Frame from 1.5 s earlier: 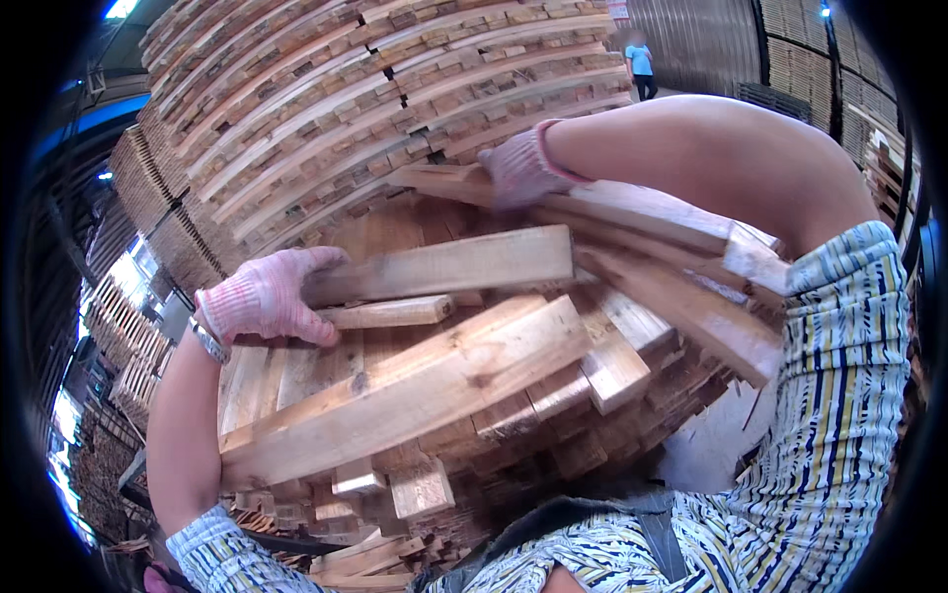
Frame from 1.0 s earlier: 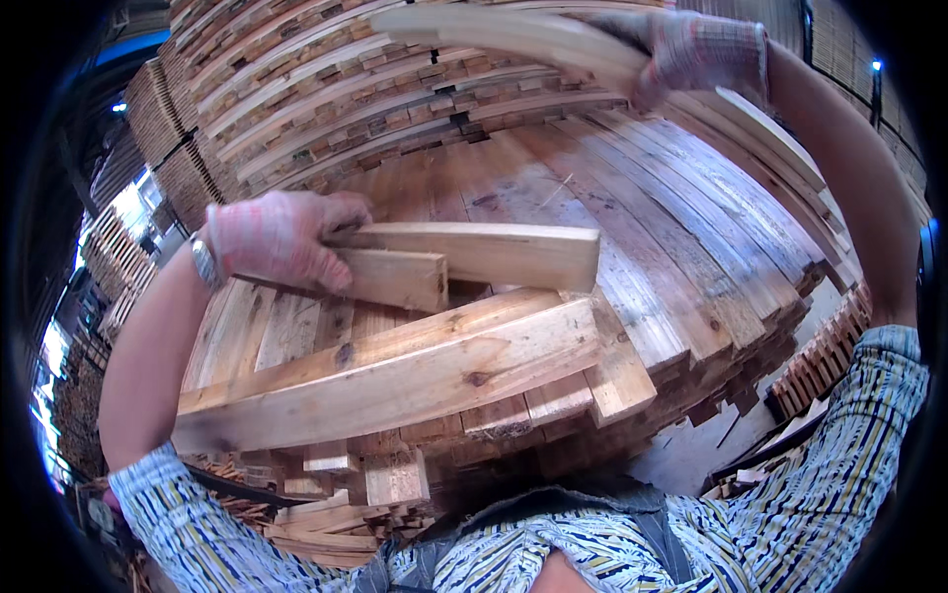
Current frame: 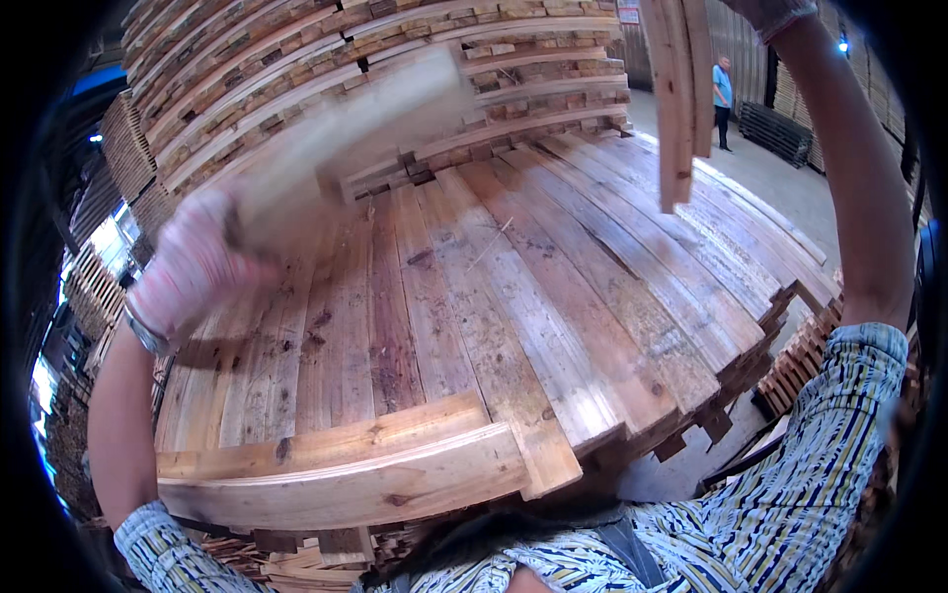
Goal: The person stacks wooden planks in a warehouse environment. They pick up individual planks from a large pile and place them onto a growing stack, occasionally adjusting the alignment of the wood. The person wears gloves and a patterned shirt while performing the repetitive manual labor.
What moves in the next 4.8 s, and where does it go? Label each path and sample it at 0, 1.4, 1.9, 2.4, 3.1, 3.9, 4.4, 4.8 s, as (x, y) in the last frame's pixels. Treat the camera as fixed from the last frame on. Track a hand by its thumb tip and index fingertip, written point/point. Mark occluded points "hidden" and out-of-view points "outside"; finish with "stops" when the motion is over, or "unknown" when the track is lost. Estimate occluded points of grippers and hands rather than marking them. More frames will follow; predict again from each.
small bunch of wooden slats: (304, 170) (117, 49) (177, 123) (148, 193) (219, 279) (218, 268) hidden hidden
bunch of long wooden slats: (677, 74) (219, 23) (250, 90) (475, 11) (491, 182) (485, 169) (456, 184) (471, 184)
right hand: outside (185, 28)/outside (195, 62)/outside (554, 62)/outside (591, 186)/(557, 144) (570, 178)/(541, 141) (516, 186)/(470, 144) (498, 217)/(457, 177)

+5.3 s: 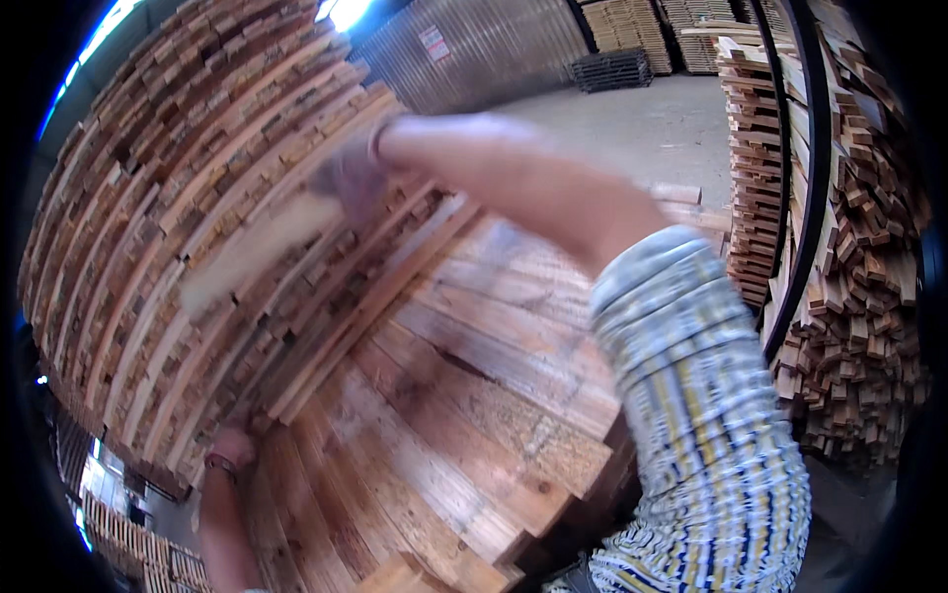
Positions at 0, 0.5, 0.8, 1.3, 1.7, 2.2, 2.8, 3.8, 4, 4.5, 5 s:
pair of pale wooden slats: (304, 222) (734, 249) (706, 298) (647, 317) (691, 295) (603, 265) (473, 230) (442, 234) (432, 240) (439, 335) (445, 358)
pair of knotty wooden planks: (400, 575) (400, 575) (400, 575) (349, 573) (328, 569) hidden (181, 514) (298, 563) outside outside outside
left hand: (252, 438)/(248, 409) (241, 415)/(225, 359) outside/(275, 566) outside outside/(283, 588) unknown
right hand: (365, 222)/(342, 206) (709, 79)/(707, 111) (742, 196)/(721, 214) (679, 224)/(657, 235) (704, 217)/(676, 221) unknown

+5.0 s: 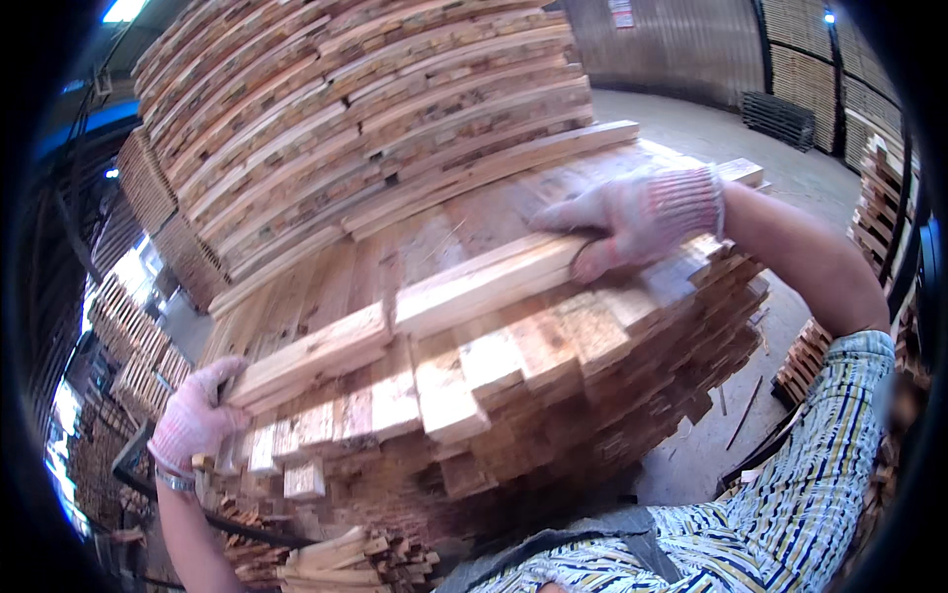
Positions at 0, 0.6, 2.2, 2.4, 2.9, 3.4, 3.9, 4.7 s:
pair of pale wooden slats: (570, 249) (557, 265) hidden hidden hidden hidden hidden hidden
left hand: (250, 424)/(242, 364) (244, 438)/(232, 377) outside outside outside outside/(407, 578) outside/(376, 588) outside
right hand: (576, 278)/(545, 224) (564, 140)/(533, 116) (547, 552)/(531, 546) outside (356, 565)/(357, 547) (344, 539)/(357, 528) (345, 563)/(362, 551) (350, 580)/(355, 569)

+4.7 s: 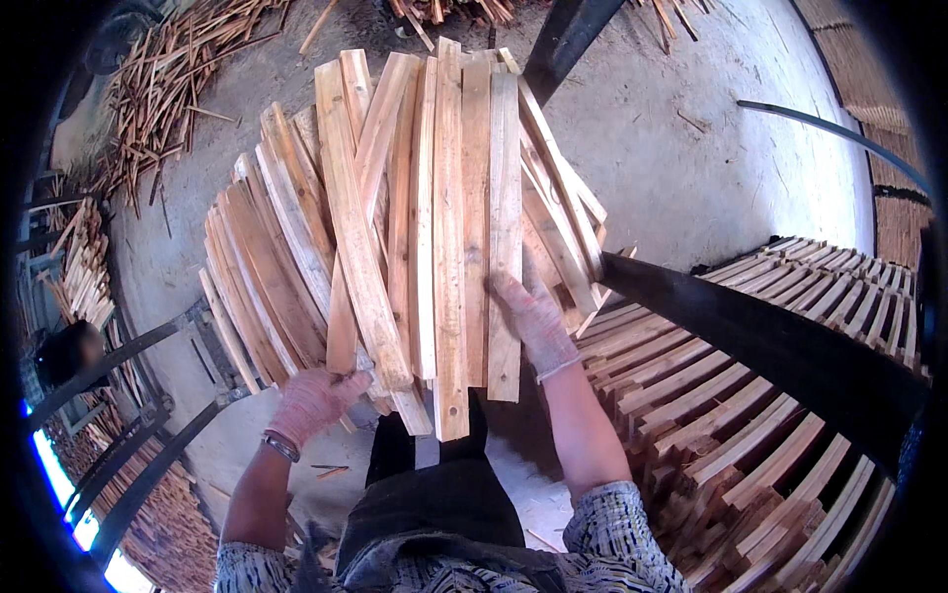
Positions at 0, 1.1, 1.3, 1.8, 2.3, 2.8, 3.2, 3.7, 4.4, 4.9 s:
large bundle of wooden planks: (430, 237) (449, 286) (469, 300) (457, 354) (433, 433) (444, 474) (445, 491) (415, 370) hidden hidden
left hand: (372, 382)/(349, 379) (421, 370)/(408, 325) (427, 372)/(425, 343) (399, 415)/(413, 402) (362, 507)/(388, 482) (346, 501)/(394, 459) (321, 517)/(393, 487) (353, 425)/(374, 399) unknown
right hand: (498, 278)/(516, 247) (528, 345)/(503, 329) (521, 355)/(499, 337) (501, 405)/(490, 382) (474, 468)/(480, 429) (463, 527)/(462, 489) (440, 529)/(451, 494) (421, 444)/(471, 374) unknown

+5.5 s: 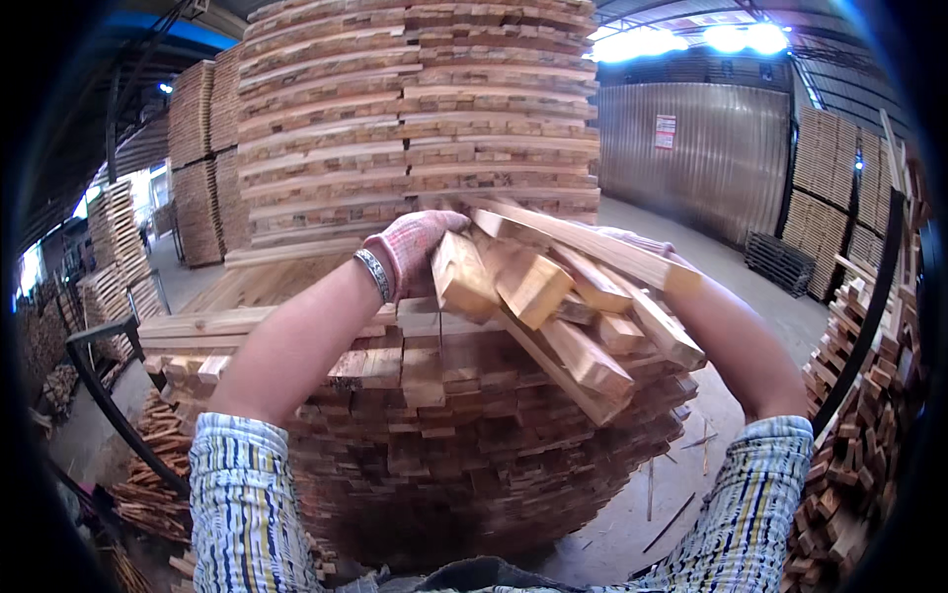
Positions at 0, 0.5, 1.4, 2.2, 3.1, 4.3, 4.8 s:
few pale wooden planks: (462, 267) (263, 271) (222, 305) (233, 323) (231, 322) (227, 309) (239, 320)
orange-brown wooden plank: hidden (544, 290) (544, 290) (461, 172) (323, 286) (489, 267) (449, 279)
left hand: (469, 216)/(480, 231) (285, 231)/(302, 251) (242, 281)/(245, 268) (259, 266)/(256, 269) (245, 269)/(246, 274) (243, 255)/(251, 271) (252, 267)/(255, 272)
right hand: (547, 215)/(516, 229) (549, 168)/(557, 169) (530, 233)/(520, 213) (445, 161)/(458, 134) (287, 281)/(330, 245) (490, 284)/(501, 247) (436, 257)/(454, 220)

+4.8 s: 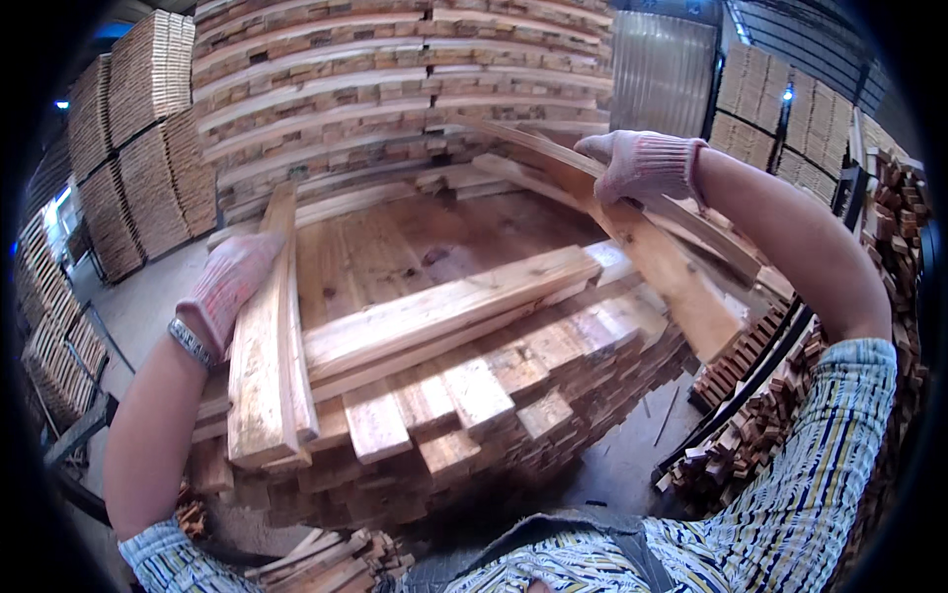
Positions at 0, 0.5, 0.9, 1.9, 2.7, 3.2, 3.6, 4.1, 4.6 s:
few pale wooden planks: (270, 326) (291, 324) (295, 319) (204, 350) (191, 305) (187, 314) (193, 315) (184, 347) (175, 329)
orange-brown wooden plank: (630, 222) (590, 215) (430, 272) (233, 315) (202, 317) stops
light wooden plank: hidden hidden hidden hidden (595, 189) (607, 200) (653, 163) (493, 231) (240, 337)
left hand: (275, 243)/(272, 250) (292, 239)/(286, 254) (291, 248)/(286, 260) (212, 261)/(219, 271) (225, 274)/(212, 251) (223, 274)/(210, 247) (225, 269)/(216, 245) (225, 269)/(216, 247) (210, 252)/(213, 245)
right hand: (605, 199)/(585, 158) (566, 196)/(544, 149) (407, 232)/(405, 209) (236, 299)/(229, 288) (564, 179)/(562, 161) (574, 185)/(556, 167) (597, 124)/(578, 80) (437, 230)/(424, 185) (251, 262)/(254, 249)

